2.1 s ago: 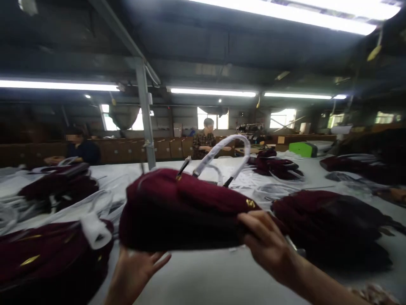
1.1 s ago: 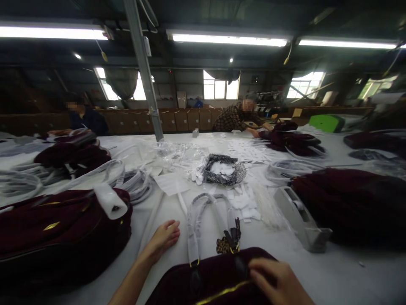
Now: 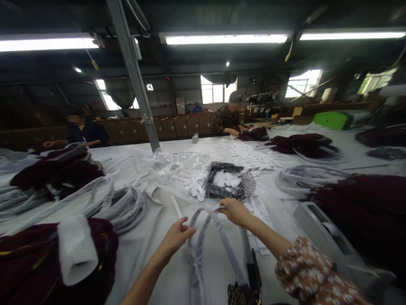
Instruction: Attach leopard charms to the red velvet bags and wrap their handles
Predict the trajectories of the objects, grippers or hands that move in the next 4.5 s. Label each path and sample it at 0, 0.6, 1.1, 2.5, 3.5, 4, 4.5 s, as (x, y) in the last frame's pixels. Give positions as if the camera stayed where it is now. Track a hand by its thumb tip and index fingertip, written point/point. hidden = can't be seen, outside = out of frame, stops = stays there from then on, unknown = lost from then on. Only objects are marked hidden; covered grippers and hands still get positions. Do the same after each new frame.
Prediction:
red velvet handbag with wrapped handles: (232, 297) (226, 246) (214, 245) outside outside outside outside
left hand: (194, 228)/(189, 220) (212, 228)/(210, 226) unknown
right hand: (218, 210)/(218, 211) (214, 230)/(215, 222) (238, 236)/(241, 239) (230, 252)/(231, 250) (240, 234)/(244, 243) (261, 297)/(256, 293) (251, 276)/(251, 279)

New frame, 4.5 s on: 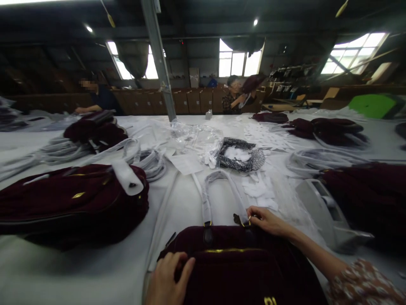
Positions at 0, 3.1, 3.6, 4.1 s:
red velvet handbag with wrapped handles: (235, 267) hidden hidden (226, 259)
small white wrapping paper strip: hidden hidden (264, 194) (212, 217)
right hand: (250, 219)/(250, 221) (275, 200)/(267, 199) (268, 195)/(264, 199) (210, 219)/(210, 220)

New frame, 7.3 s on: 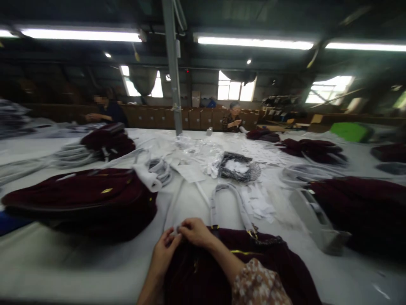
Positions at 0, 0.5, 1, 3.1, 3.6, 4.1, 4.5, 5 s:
red velvet handbag with wrapped handles: (235, 269) (232, 274) (229, 273) hidden hidden hidden (229, 270) (223, 270)
piece of clear tape: hidden hidden hidden (330, 222) (340, 232) (334, 245) (197, 243) (178, 240)
left hand: (179, 236)/(176, 231) (178, 242)/(177, 245) (178, 238)/(179, 240) unknown
right hand: (180, 230)/(177, 234) (179, 237)/(180, 240) (182, 234)/(181, 236) (335, 223)/(334, 230) (347, 235)/(342, 237) (335, 246)/(333, 254) (201, 241)/(200, 249) (181, 239)/(181, 246)

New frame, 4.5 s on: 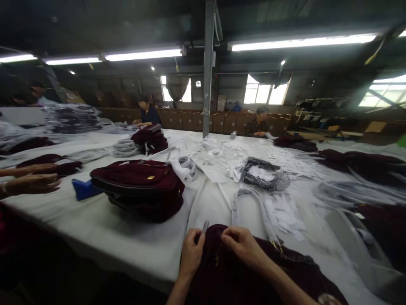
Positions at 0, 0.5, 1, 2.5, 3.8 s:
red velvet handbag with wrapped handles: (251, 273) (244, 270) (246, 267) (243, 260) (246, 264)
piece of clear tape: (221, 236) (203, 231) (203, 230) hidden hidden
right hand: (226, 236)/(224, 243) (206, 230)/(206, 237) (206, 230)/(207, 236) (211, 224)/(208, 219) (207, 221)/(207, 227)

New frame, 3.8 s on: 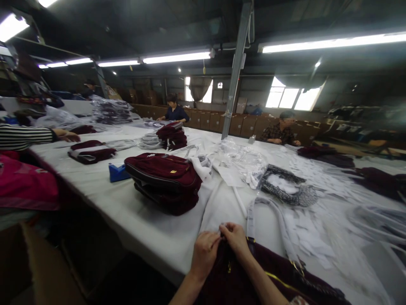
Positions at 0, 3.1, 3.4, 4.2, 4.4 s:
red velvet handbag with wrapped handles: (260, 276) hidden (269, 275) (270, 291) (270, 290)
small white wrapping paper strip: (221, 232) hidden hidden (198, 249) (198, 249)
small white wrapping paper strip: hidden (312, 232) (309, 227) (244, 234) (242, 233)
right hand: (221, 223)/(220, 229) (312, 232)/(307, 234) (312, 228)/(306, 227) (245, 230)/(245, 232) (243, 230)/(242, 231)

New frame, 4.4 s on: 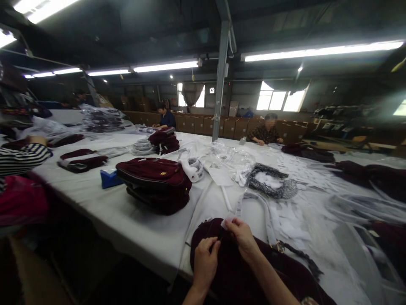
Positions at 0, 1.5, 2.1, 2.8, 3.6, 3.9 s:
small white wrapping paper strip: (225, 224) (216, 230) stops
right hand: (225, 220)/(226, 223) (218, 235)/(214, 234) (218, 235)/(215, 229) (217, 234)/(215, 238) (220, 234)/(218, 237) (221, 234)/(219, 237)

